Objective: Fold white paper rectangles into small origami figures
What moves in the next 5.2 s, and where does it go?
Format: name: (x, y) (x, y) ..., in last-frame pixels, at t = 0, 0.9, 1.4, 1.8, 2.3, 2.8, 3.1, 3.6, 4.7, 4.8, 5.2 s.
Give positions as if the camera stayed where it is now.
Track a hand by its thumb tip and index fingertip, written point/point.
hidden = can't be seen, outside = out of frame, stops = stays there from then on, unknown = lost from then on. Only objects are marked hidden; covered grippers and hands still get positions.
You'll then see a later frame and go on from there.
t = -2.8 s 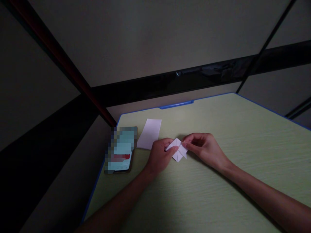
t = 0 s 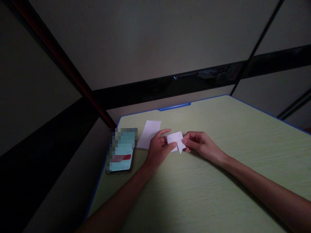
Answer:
folded white paper origami figure: (175, 142) (180, 148) (177, 145) stops
left hand: (178, 144)/(172, 131) (183, 150)/(178, 138) (180, 146)/(174, 137) (179, 146)/(174, 139) (178, 147)/(175, 141) (180, 148)/(179, 148) (178, 148)/(179, 145) (180, 146)/(183, 143) (181, 145)/(183, 142) (180, 145)/(182, 142) (181, 145)/(183, 146)
right hand: (180, 141)/(184, 145) (182, 146)/(183, 147) (182, 144)/(185, 147) (182, 144)/(181, 145) (184, 146)/(181, 148) (183, 146)/(181, 149) (184, 146)/(183, 149) (185, 143)/(183, 145) (184, 144)/(191, 139) (184, 144)/(191, 140) (184, 145)/(189, 142)

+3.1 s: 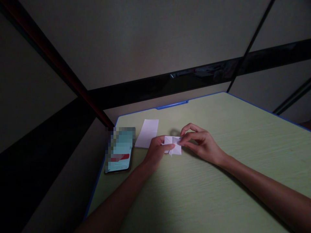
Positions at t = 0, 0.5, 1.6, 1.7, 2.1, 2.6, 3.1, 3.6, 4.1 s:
right hand: (181, 143)/(180, 147) (182, 140)/(180, 143) (181, 141)/(188, 137) (181, 142)/(189, 137) (181, 143)/(186, 139) (181, 141)/(182, 134) (181, 142)/(184, 135) (179, 142)/(181, 142) (179, 143)/(184, 148)

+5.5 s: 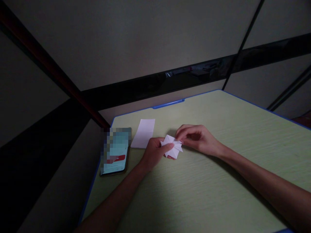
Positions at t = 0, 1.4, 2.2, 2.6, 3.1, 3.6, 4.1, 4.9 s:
right hand: (180, 141)/(177, 143) (177, 140)/(178, 140) (175, 137)/(177, 140) (173, 144)/(180, 146) (174, 139)/(181, 147) (174, 140)/(182, 147) (174, 137)/(181, 143) (173, 142)/(178, 145)

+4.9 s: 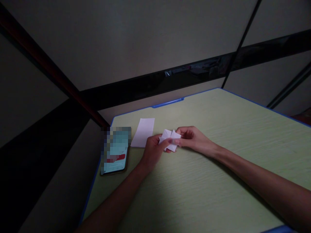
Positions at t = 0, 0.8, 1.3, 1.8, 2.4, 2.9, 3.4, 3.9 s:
left hand: (174, 138)/(175, 144) (171, 137)/(171, 136) (165, 139)/(165, 130) (163, 147)/(174, 148) (166, 147)/(174, 150) (170, 146)/(173, 149) stops
right hand: (173, 140)/(178, 143) (175, 135)/(180, 139) (178, 137)/(179, 139) (178, 151)/(175, 151) (175, 143)/(176, 149) (175, 143)/(176, 147) (175, 143)/(176, 146) (173, 143)/(178, 140)

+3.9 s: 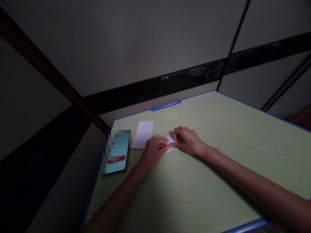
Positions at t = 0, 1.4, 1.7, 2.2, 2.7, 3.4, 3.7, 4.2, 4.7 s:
left hand: (168, 148)/(170, 150) (159, 139)/(161, 142) (164, 146)/(162, 146) (164, 148)/(162, 147) (166, 148)/(165, 146) (164, 148)/(167, 146) (165, 147)/(169, 149) stops
right hand: (169, 144)/(175, 142) (175, 131)/(180, 134) (172, 142)/(174, 140) (173, 151)/(172, 154) (170, 154)/(171, 154) (169, 148)/(169, 145) (169, 147)/(173, 145) (169, 146)/(174, 145) (171, 145)/(173, 143)

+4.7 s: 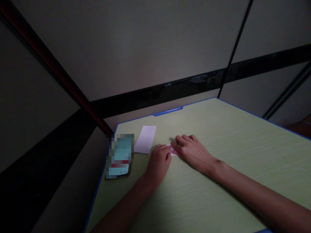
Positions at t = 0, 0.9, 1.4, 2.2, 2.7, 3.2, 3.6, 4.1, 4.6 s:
left hand: (168, 153)/(174, 154) (169, 153)/(175, 154) (171, 153)/(175, 153) (169, 158)/(174, 151) (173, 165)/(174, 152) (177, 167)/(176, 153) (167, 160)/(173, 159) (174, 165)/(175, 156) (179, 165)/(180, 149)
right hand: (174, 150)/(175, 148) (173, 150)/(172, 147) (172, 150)/(172, 147) (175, 151)/(170, 146) (175, 150)/(169, 143) (173, 149)/(169, 146) (175, 151)/(170, 145) (179, 147)/(182, 146) (181, 144)/(183, 144)

